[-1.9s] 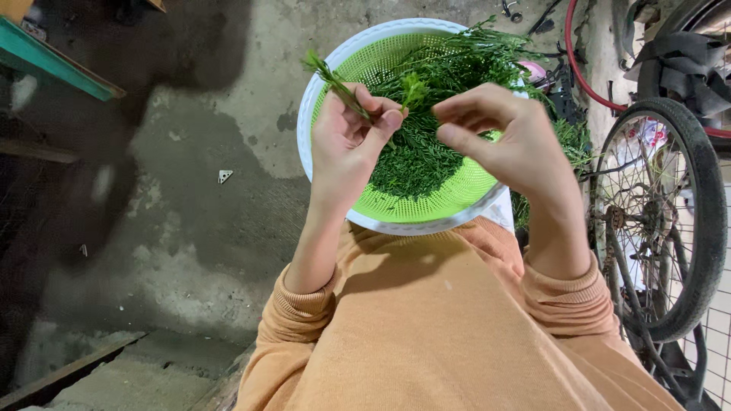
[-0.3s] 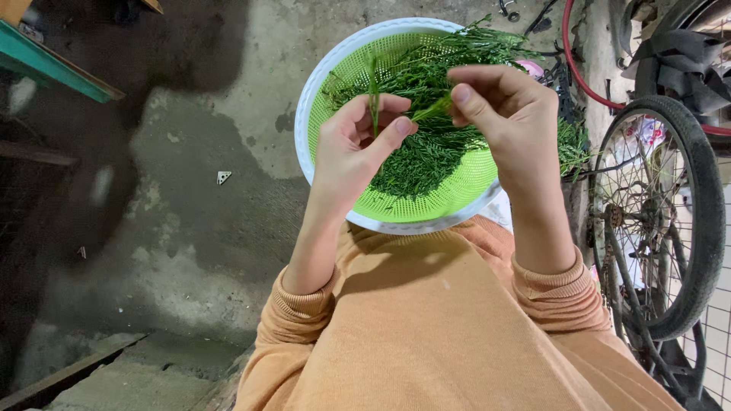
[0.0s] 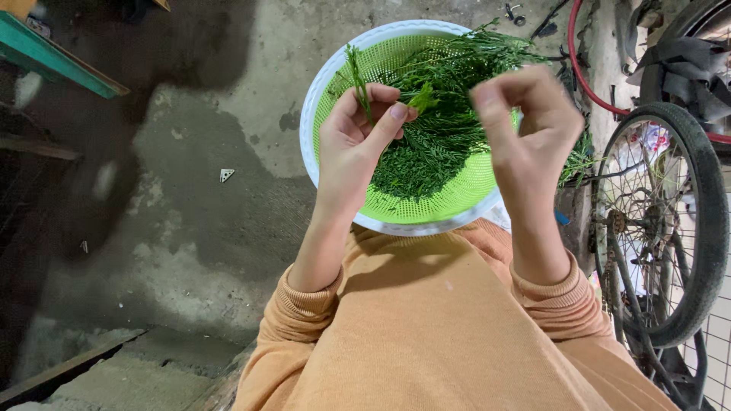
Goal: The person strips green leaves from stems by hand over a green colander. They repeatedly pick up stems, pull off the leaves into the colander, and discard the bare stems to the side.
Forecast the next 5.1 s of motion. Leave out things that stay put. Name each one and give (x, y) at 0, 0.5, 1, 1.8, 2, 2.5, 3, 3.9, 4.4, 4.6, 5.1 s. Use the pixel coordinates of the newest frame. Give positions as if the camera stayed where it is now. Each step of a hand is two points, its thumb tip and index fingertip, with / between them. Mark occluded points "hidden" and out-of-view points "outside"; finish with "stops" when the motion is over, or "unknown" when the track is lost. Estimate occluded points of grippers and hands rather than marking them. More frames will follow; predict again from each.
green leafy stem sprig: (375, 105) (384, 108) (384, 109) (373, 108) (370, 110) (378, 109) (344, 93) (380, 110) (389, 115) (394, 116) (386, 111)
left hand: (398, 109)/(393, 95) (416, 119)/(406, 99) (417, 120)/(405, 102) (399, 112)/(390, 99) (397, 111)/(389, 98) (410, 117)/(398, 106) (364, 102)/(361, 82) (391, 117)/(399, 116) (403, 131)/(401, 126) (406, 136)/(402, 128) (391, 119)/(400, 118)
right hand: (475, 90)/(477, 91) (437, 111)/(435, 111) (438, 109)/(442, 111) (453, 104)/(461, 78) (424, 148)/(420, 137) (428, 116)/(435, 118) (444, 131)/(445, 88) (458, 88)/(459, 63) (420, 125)/(420, 115) (428, 123)/(429, 117) (426, 130)/(421, 105)

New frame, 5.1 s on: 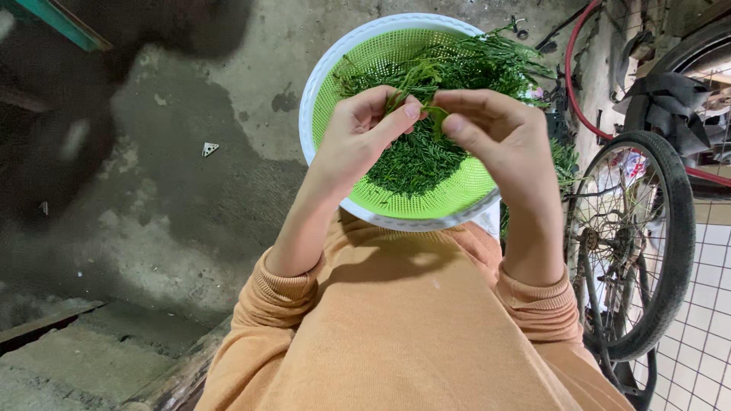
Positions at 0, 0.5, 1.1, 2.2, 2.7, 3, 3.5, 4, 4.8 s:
green leafy stem sprig: (409, 99) (413, 100) (403, 91) (409, 98) (398, 88) (404, 90) (383, 85) (406, 90) (403, 91)
left hand: (414, 108)/(421, 109) (423, 109)/(425, 120) (404, 98)/(414, 97) (421, 115)/(415, 123) (408, 97)/(409, 108) (415, 104)/(412, 114) (395, 91)/(398, 94) (412, 104)/(414, 104) (414, 106)/(408, 110)
right hand: (449, 124)/(445, 99) (432, 124)/(441, 86) (445, 121)/(442, 106) (455, 113)/(452, 105) (436, 123)/(449, 93) (434, 117)/(443, 102) (464, 114)/(471, 81) (445, 121)/(441, 104) (438, 126)/(438, 111)

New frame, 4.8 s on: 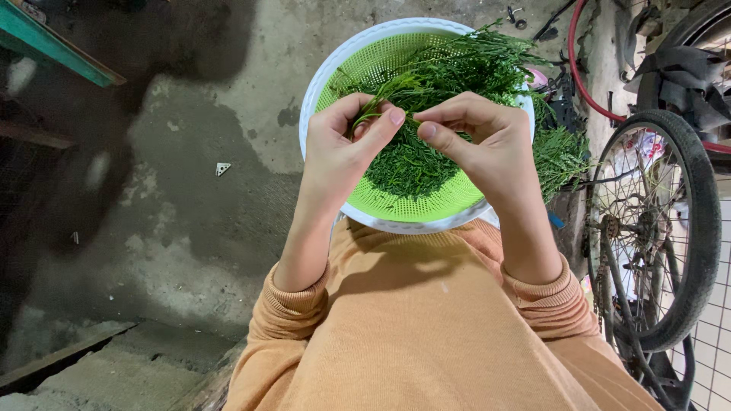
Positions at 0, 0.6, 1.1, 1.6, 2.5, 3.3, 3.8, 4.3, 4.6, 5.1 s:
green leafy stem sprig: (386, 100) (387, 101) (384, 100) (375, 100) (374, 101) (360, 91) (457, 102) (440, 92) (443, 96) (420, 86)
left hand: (397, 113)/(393, 118) (394, 113)/(395, 114) (397, 110)/(396, 118) (384, 101)/(387, 106) (387, 104)/(390, 109) (370, 97)/(375, 101) (429, 129)/(431, 123) (423, 121)/(422, 106) (431, 129)/(423, 112) (409, 112)/(418, 103)
right hand: (424, 130)/(423, 115) (465, 90)/(455, 89) (409, 132)/(411, 116) (417, 148)/(418, 120) (408, 132)/(411, 111) (434, 133)/(432, 102) (469, 93)/(465, 92) (488, 84)/(501, 45) (451, 115)/(471, 63) (459, 113)/(466, 80)

